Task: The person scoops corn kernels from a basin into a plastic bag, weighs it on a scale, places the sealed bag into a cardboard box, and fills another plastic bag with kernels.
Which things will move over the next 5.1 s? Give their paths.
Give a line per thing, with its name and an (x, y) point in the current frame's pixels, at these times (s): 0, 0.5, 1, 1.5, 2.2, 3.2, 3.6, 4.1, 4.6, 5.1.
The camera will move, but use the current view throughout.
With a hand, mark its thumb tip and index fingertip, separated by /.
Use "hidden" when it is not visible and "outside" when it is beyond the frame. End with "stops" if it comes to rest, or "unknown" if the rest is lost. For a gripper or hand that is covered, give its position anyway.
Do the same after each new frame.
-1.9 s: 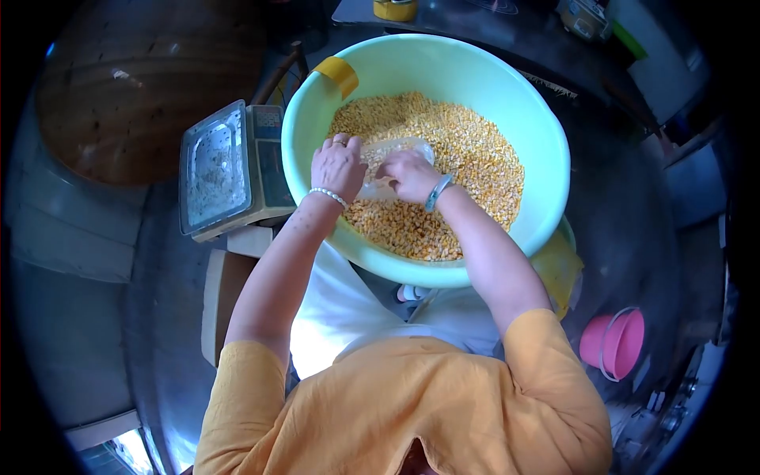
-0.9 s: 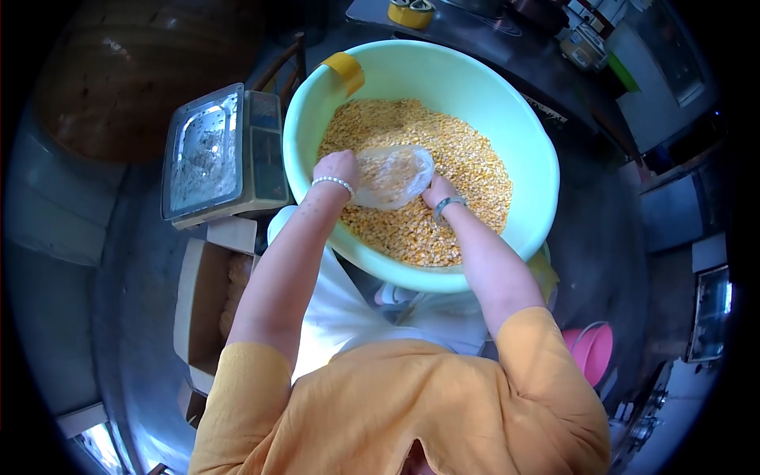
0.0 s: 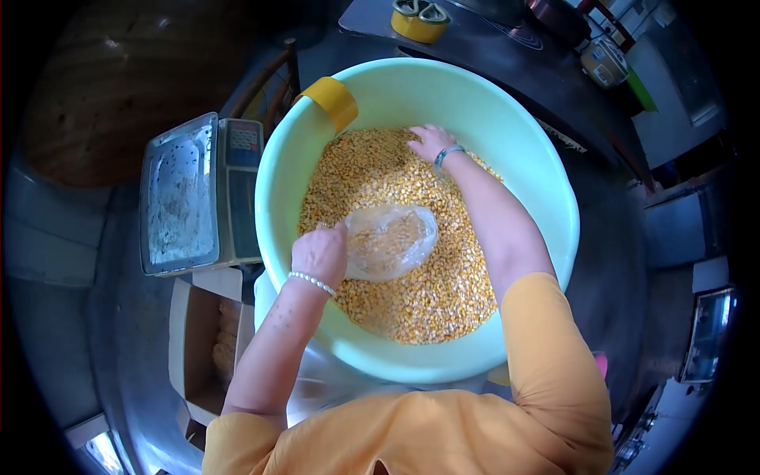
clear plastic bag: (387, 241) (386, 242) (387, 243) (385, 237) (388, 244) (387, 247) (375, 258) (380, 236) (386, 246) (387, 248)
right hand: (409, 143)/(413, 131) (421, 187)/(417, 185) (470, 208)/(467, 196) (455, 173)/(459, 166) (485, 249)/(484, 231) (449, 245)/(458, 252) (366, 228)/(374, 241) (381, 247)/(366, 235) (456, 214)/(448, 206) (438, 239)/(451, 232)

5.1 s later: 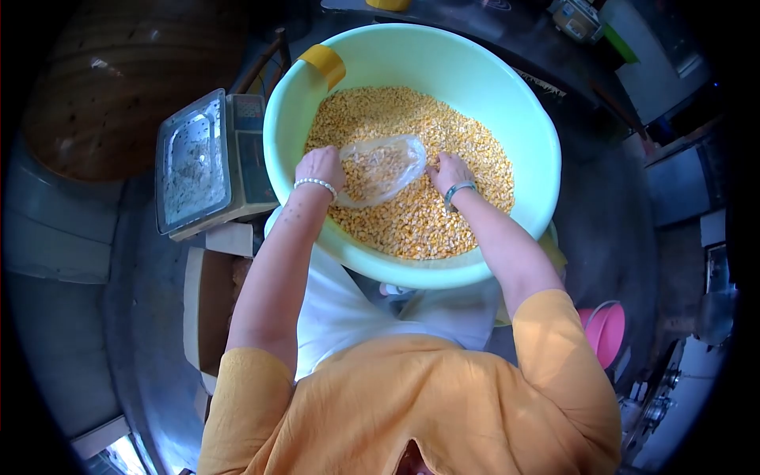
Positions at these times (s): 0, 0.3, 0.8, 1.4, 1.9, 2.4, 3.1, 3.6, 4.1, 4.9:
clear plastic bag: (380, 170) (379, 170) (379, 169) (366, 177) (379, 166) (381, 170) (381, 172) (381, 170) (369, 176) (377, 170)
right hand: (428, 167)/(440, 163) (432, 160)/(440, 163) (437, 142)/(443, 151) (361, 151)/(368, 152) (381, 203)/(374, 205) (444, 146)/(448, 135) (428, 160)/(437, 162) (441, 139)/(446, 149) (372, 146)/(374, 155) (392, 210)/(377, 210)

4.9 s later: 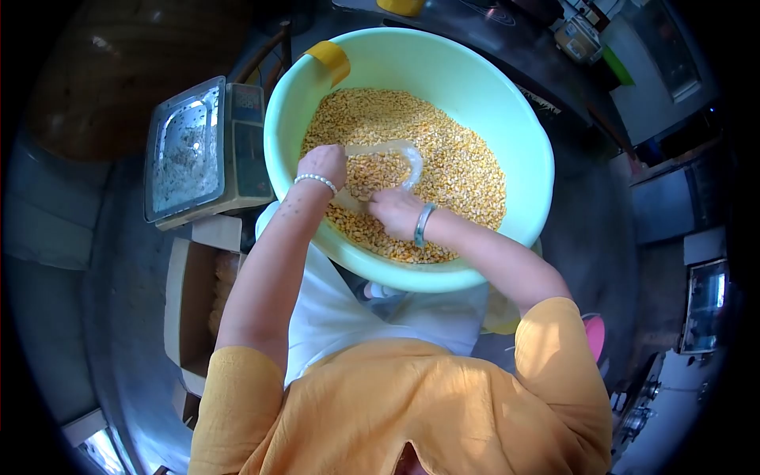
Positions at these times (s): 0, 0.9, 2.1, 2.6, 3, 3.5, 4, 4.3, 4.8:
left hand: (338, 164)/(337, 163) (345, 169)/(334, 166) (324, 168)/(318, 169) (333, 167)/(320, 158) (326, 173)/(319, 171) stops
right hand: (389, 212)/(373, 211) (421, 176)/(427, 169) (328, 158)/(326, 162) (362, 212)/(344, 209) (371, 203)/(354, 203) (414, 176)/(415, 164) (417, 171)/(423, 174) (419, 170)/(426, 175) (388, 145)/(398, 156)

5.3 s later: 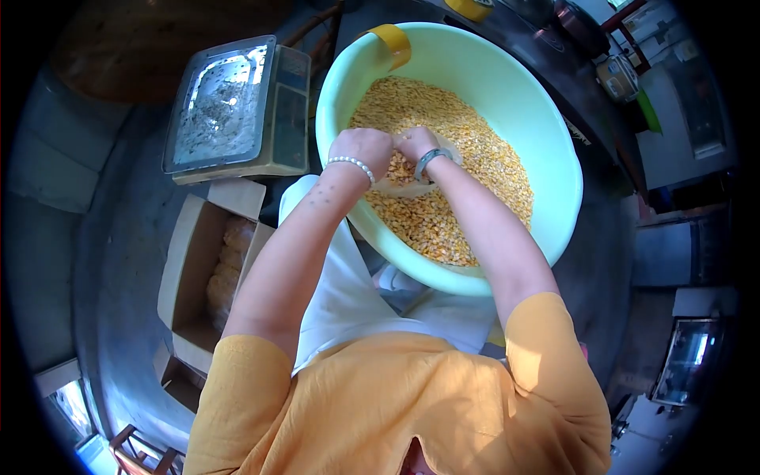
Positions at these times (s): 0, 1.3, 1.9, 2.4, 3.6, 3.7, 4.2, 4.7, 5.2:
clear plastic bag: (405, 170) (420, 165) (426, 165) (424, 165) (411, 170) (413, 168) (423, 164) stops
right hand: (398, 142)/(397, 146) (462, 140)/(453, 135) (453, 179)/(459, 177) (456, 177)/(457, 182) (396, 152)/(382, 149) (404, 159)/(387, 154) (478, 155)/(475, 155) (452, 181)/(461, 178) (457, 180)/(459, 185)

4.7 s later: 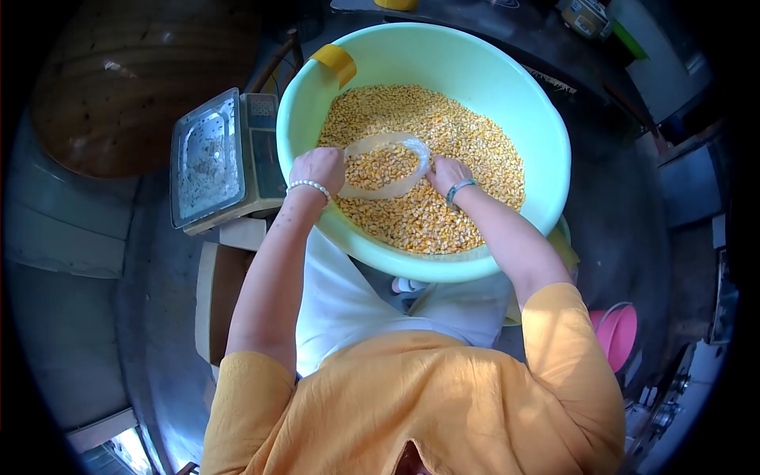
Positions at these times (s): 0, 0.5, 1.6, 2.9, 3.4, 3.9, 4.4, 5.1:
clear plastic bag: (384, 165) (383, 165) (365, 170) (386, 165) (385, 166) (376, 168) (372, 175) (382, 168)
right hand: (427, 172)/(437, 166) (433, 169)/(438, 173) (367, 142)/(377, 148) (424, 174)/(430, 172) (429, 171)/(435, 174) (383, 149)/(396, 157) (351, 158)/(351, 160) (424, 138)/(416, 136)

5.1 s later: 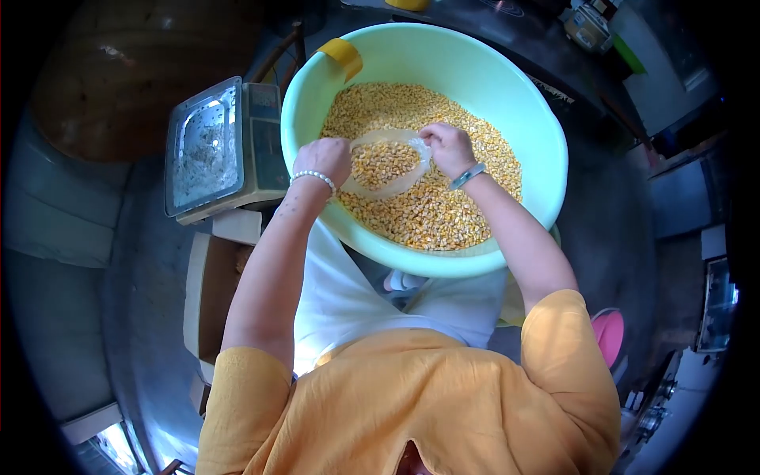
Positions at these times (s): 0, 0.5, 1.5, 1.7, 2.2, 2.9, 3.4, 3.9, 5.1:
clear plastic bag: (386, 163) (387, 164) (386, 163) (384, 162) (372, 171) (388, 166) (391, 166) (391, 166) (382, 163)
right hand: (429, 136)/(421, 134) (425, 170)/(429, 168) (433, 142)/(442, 157) (411, 126)/(424, 141) (366, 148)/(367, 149) (442, 138)/(435, 134) (431, 172)/(439, 168) (431, 173)/(440, 178) (405, 139)/(406, 146)

